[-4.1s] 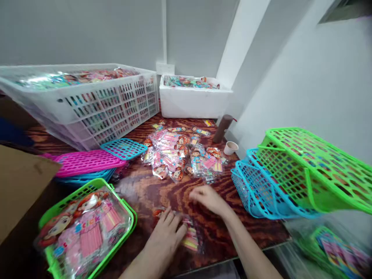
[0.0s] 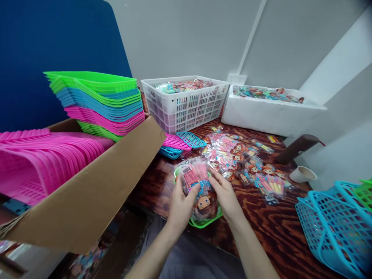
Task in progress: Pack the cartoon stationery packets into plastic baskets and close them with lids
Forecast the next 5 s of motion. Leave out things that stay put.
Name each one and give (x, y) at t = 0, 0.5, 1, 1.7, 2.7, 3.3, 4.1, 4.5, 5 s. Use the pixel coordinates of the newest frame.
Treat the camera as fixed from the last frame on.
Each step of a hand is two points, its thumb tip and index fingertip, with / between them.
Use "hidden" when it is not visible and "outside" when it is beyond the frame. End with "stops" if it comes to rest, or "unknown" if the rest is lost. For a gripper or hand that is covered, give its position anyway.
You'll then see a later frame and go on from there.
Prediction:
left hand: (199, 184)/(191, 173) (199, 184)/(183, 166) unknown
right hand: (207, 175)/(205, 167) (206, 174)/(203, 168) (207, 171)/(206, 165) (208, 173)/(205, 165) (206, 184)/(200, 172) (203, 197)/(197, 186) (194, 207)/(195, 208) (196, 211)/(196, 215) (216, 202)/(209, 197)

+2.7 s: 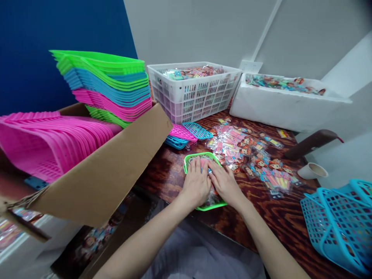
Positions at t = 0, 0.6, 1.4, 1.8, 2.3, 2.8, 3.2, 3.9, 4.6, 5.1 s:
green plastic basket: (205, 183) (205, 183) (205, 183) (205, 183) (205, 183) (205, 183) (205, 173) (207, 181) (205, 180) (206, 189)
bunch of cartoon stationery packets: (206, 181) (204, 182) (208, 177) (209, 177) (209, 180) (210, 181) (209, 181) (208, 185) (205, 187) (207, 196)
blue perforated lid: (197, 130) (197, 130) (197, 130) (197, 130) (197, 130) (197, 130) (197, 130) (196, 129) (201, 125) (212, 167)
left hand: (208, 178)/(205, 162) (202, 184)/(208, 169) (201, 175)/(207, 168) (205, 179)/(206, 167) (204, 180)/(212, 167) (217, 190)/(217, 171) (208, 186)/(214, 165) (216, 203)/(214, 172) (212, 183)/(215, 171) (208, 181)/(208, 175)
right hand: (211, 175)/(205, 163) (209, 187)/(203, 176) (200, 196)/(200, 197) (201, 199)/(201, 203) (222, 192)/(215, 187) (228, 181)/(223, 183) (205, 141)/(200, 133) (207, 144)/(201, 135) (212, 132)/(209, 132) (241, 173)/(241, 163)

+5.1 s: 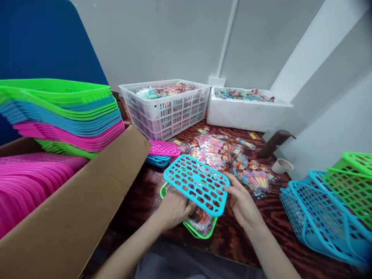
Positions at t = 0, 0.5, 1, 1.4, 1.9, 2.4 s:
bunch of cartoon stationery packets: (198, 215) (191, 203) stops
blue perforated lid: (197, 184) (204, 180) (189, 148) (193, 146) stops
stack of pink and blue lids: (163, 152) (163, 152) (163, 152) (159, 150) (161, 151) (156, 139)
left hand: (195, 200)/(195, 193) (166, 188)/(171, 181) (155, 179)/(155, 180) (155, 182)/(156, 184) (154, 182)/(156, 186) (156, 181)/(156, 188)
right hand: (225, 186)/(223, 174) (227, 177)/(228, 168) (200, 148)/(201, 144) (164, 151)/(163, 145) (156, 166)/(151, 151) (164, 147)/(159, 134)

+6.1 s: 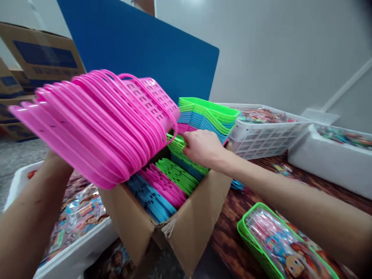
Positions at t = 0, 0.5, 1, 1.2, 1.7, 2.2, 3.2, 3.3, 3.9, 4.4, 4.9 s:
green plastic basket: (282, 248) (282, 248) (282, 248) (282, 248) (282, 248) (282, 248) (282, 248) (282, 248) (283, 255) (288, 261) (296, 266)
bunch of cartoon stationery packets: (281, 246) (281, 246) (281, 246) (281, 246) (276, 235) (264, 231) hidden hidden hidden hidden hidden
green perforated lid: (179, 147) (346, 165) (328, 255) (344, 248) (322, 248) (308, 247) (299, 248) (302, 251) (285, 250) (288, 253) (296, 258)
right hand: (188, 146)/(188, 146) outside outside outside outside (316, 276)/outside outside/(299, 266) (313, 275)/(305, 263) (300, 242)/(296, 226) (304, 246)/(303, 227) (292, 272)/(290, 242)

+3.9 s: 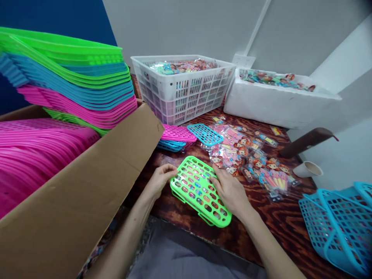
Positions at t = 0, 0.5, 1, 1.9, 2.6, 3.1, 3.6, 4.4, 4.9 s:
green plastic basket: (200, 195) (202, 197) (205, 200) stops
green perforated lid: (201, 190) (203, 191) (205, 193) (206, 194) (207, 192) (205, 193) (202, 192) (205, 194) (208, 194)
left hand: (180, 172)/(178, 173) (176, 173)/(181, 168) (176, 180)/(186, 172) (201, 213)/(208, 211) (201, 213)/(207, 209) (197, 214)/(204, 211) (199, 191)/(202, 186) (194, 176)/(194, 163) (193, 180)/(193, 166)
right hand: (213, 178)/(213, 167) (214, 180)/(215, 165) (202, 205)/(203, 183) (244, 242)/(239, 231) (217, 229)/(217, 223) (242, 209)/(243, 190) (210, 189)/(211, 174) (212, 186)/(212, 171) (206, 209)/(200, 189)

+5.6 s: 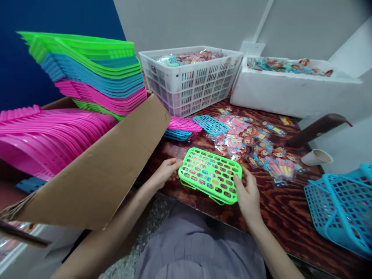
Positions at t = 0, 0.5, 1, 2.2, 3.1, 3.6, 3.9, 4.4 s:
green plastic basket: (209, 180) (208, 182) (208, 181) (210, 186) (211, 190) (213, 196) (214, 196) (219, 188)
green perforated lid: (210, 174) (208, 176) (209, 176) (209, 179) (210, 182) (212, 190) (214, 190) (219, 181)
left hand: (184, 162)/(179, 171) (184, 164)/(180, 170) (192, 150)/(188, 153) (205, 152)/(199, 157) (210, 159)/(210, 159) (207, 169)/(209, 169) (209, 166)/(204, 169) (204, 164)/(200, 169)
right hand: (236, 177)/(238, 168) (233, 177)/(238, 166) (235, 167)/(236, 169) (233, 166)/(233, 169) (228, 215)/(222, 201) (241, 190)/(239, 185) (245, 179)/(243, 186) (257, 187)/(250, 192)

